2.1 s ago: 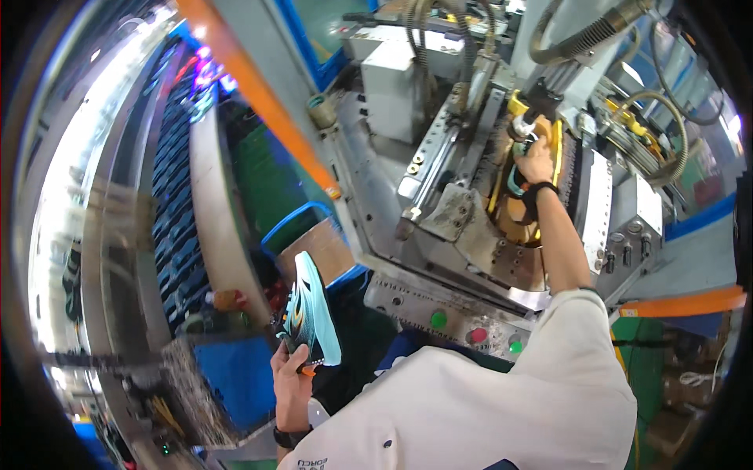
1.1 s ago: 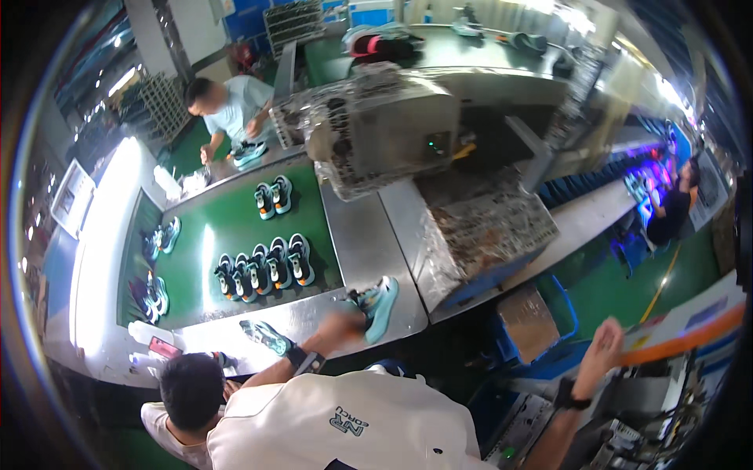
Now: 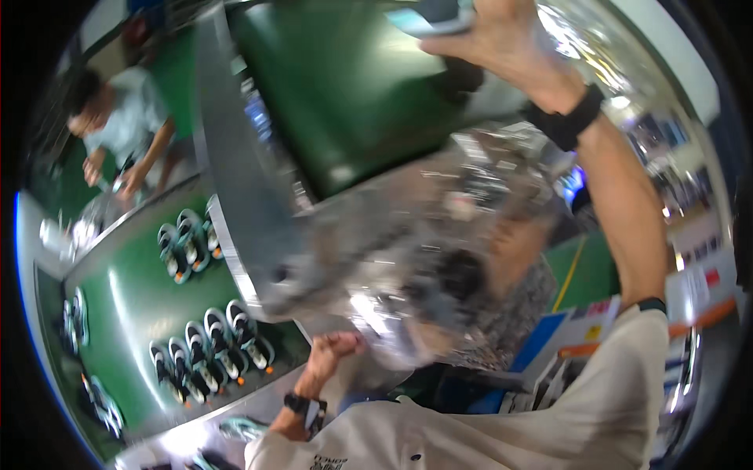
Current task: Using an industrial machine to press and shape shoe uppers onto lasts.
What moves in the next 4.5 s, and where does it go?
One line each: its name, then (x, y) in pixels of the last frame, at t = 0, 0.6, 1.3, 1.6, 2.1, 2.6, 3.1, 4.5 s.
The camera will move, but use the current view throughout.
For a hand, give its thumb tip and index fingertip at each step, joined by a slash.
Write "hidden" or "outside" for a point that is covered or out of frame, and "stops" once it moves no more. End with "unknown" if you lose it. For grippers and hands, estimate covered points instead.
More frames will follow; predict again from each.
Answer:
black and turquoise sneaker: (433, 16) (596, 412) outside outside outside (553, 466) outside hidden
black and turquoise sneaker: hidden hidden outside outside outside (594, 440) (561, 452) (231, 232)
left hand: (343, 345)/(344, 341) (566, 389)/(568, 390) outside outside (557, 468)/(554, 466) (560, 431)/(556, 423) (515, 451)/(510, 448) (243, 241)/(232, 242)
right hand: (425, 26)/outside (627, 382)/(623, 369) outside outside outside (560, 465)/(561, 469) (506, 448)/(509, 447) (561, 103)/(547, 78)

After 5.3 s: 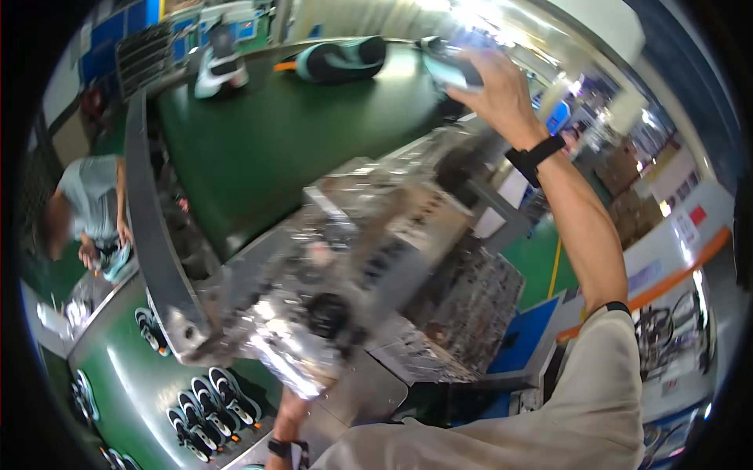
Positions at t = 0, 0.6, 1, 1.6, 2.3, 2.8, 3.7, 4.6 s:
black and turquoise sneaker: (449, 66) (580, 408) (585, 460) outside (578, 450) (595, 444) stops
black and turquoise sneaker: hidden hidden outside (590, 445) (602, 427) (552, 443) (316, 419) (355, 419)
left hand: (321, 380)/(322, 368) (551, 404)/(542, 397) (582, 460)/(581, 448) (576, 455)/(581, 438) (569, 428)/(563, 421) (516, 447)/(507, 442) (308, 419)/(293, 414) (351, 423)/(338, 417)
right hand: (462, 88)/(469, 62) (618, 373)/(610, 367) outside/(585, 464) outside (588, 443)/(591, 450) (537, 446)/(538, 443) (532, 410)/(532, 409) (533, 439)/(533, 439)

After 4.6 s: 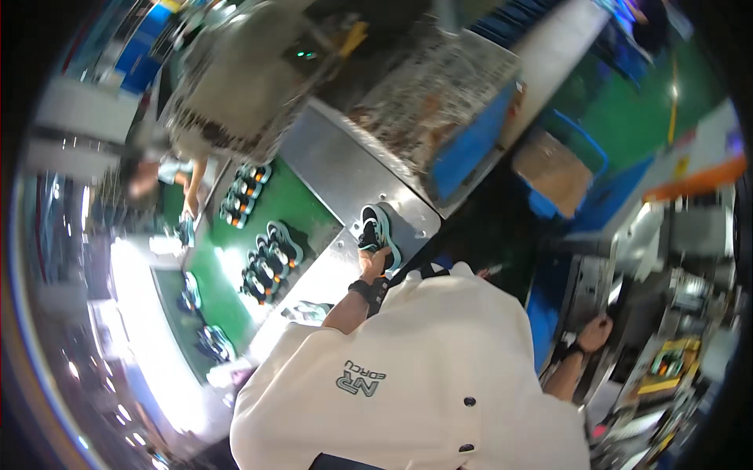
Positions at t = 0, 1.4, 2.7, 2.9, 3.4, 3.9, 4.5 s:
black and turquoise sneaker: (376, 236) (289, 224) hidden hidden hidden hidden hidden
black and turquoise sneaker: hidden hidden (630, 430) (607, 453) outside (653, 401) (663, 405)
black and turquoise sneaker: hidden hidden (635, 450) (635, 450) (656, 379) (654, 378) (624, 317)
left hand: (388, 249)/(379, 243) (314, 230)/(299, 236) (613, 388)/(637, 359) (617, 423)/(629, 401) (643, 381)/(654, 363) (612, 329)/(630, 344) (571, 271)/(569, 271)

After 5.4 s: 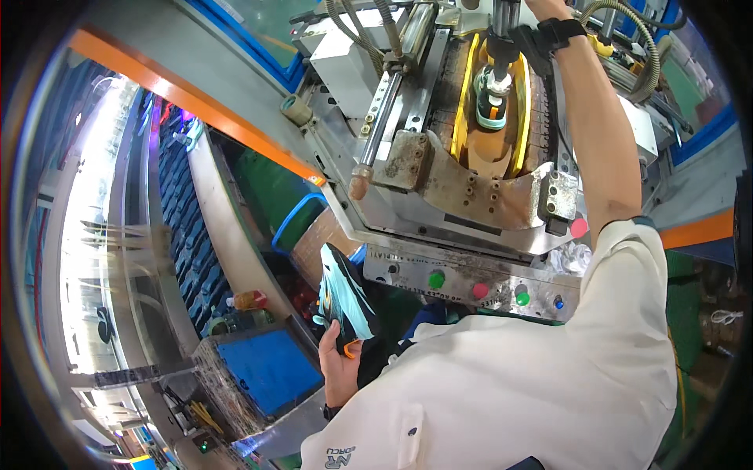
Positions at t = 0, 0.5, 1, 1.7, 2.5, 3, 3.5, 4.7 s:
black and turquoise sneaker: hidden hidden hidden hidden hidden (518, 118) (518, 118) (362, 236)
black and turquoise sneaker: (345, 298) (332, 347) (350, 431) (296, 449) (289, 449) stops
black and turquoise sneaker: hidden hidden hidden (169, 464) (148, 450) (200, 399) (496, 227) (512, 101)
left hand: (333, 321)/(336, 314) (340, 365)/(341, 354) (354, 427)/(359, 426) (297, 447)/(303, 449) (307, 431)/(306, 423) (245, 425)/(205, 387) (467, 240)/(448, 202) (347, 272)/(342, 249)

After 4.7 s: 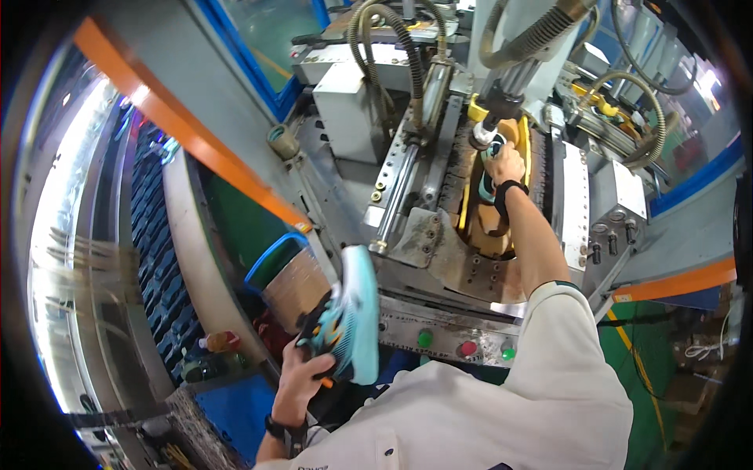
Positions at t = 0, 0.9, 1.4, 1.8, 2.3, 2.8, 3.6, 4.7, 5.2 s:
black and turquoise sneaker: (345, 320) (360, 427) (336, 446) (316, 467) outside outside stops
black and turquoise sneaker: hidden hidden hidden hidden hidden hidden hidden (492, 155) (470, 236)
black and turquoise sneaker: hidden hidden hidden hidden hidden outside outside (603, 297) (526, 171)
left hand: (331, 356)/(323, 328) (351, 445)/(343, 432) (347, 442)/(345, 434) (332, 453)/(329, 459) (288, 468)/(288, 468) outside outside/(212, 447) (503, 178)/(481, 162) (458, 251)/(459, 242)
right hand: (495, 156)/(507, 150) (404, 317)/(403, 313) (417, 301)/(412, 292) (261, 334)/(253, 332) unknown

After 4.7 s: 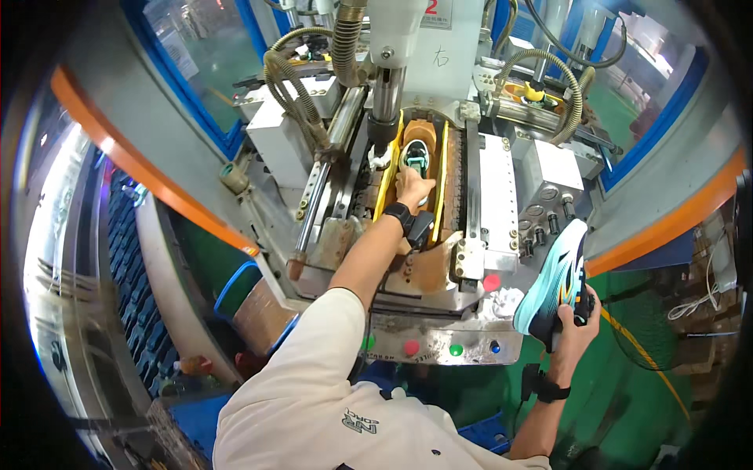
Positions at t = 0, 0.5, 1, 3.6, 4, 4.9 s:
black and turquoise sneaker: (414, 162) (379, 252) (242, 360) outside outside hidden
black and turquoise sneaker: (558, 288) (447, 171) hidden hidden hidden hidden
left hand: (429, 183)/(405, 172) (365, 270)/(371, 260) (244, 390)/(245, 378) outside outside (239, 415)/(251, 389)
right hand: (565, 304)/(584, 284) (453, 155)/(471, 152) (398, 184)/(406, 166) unknown

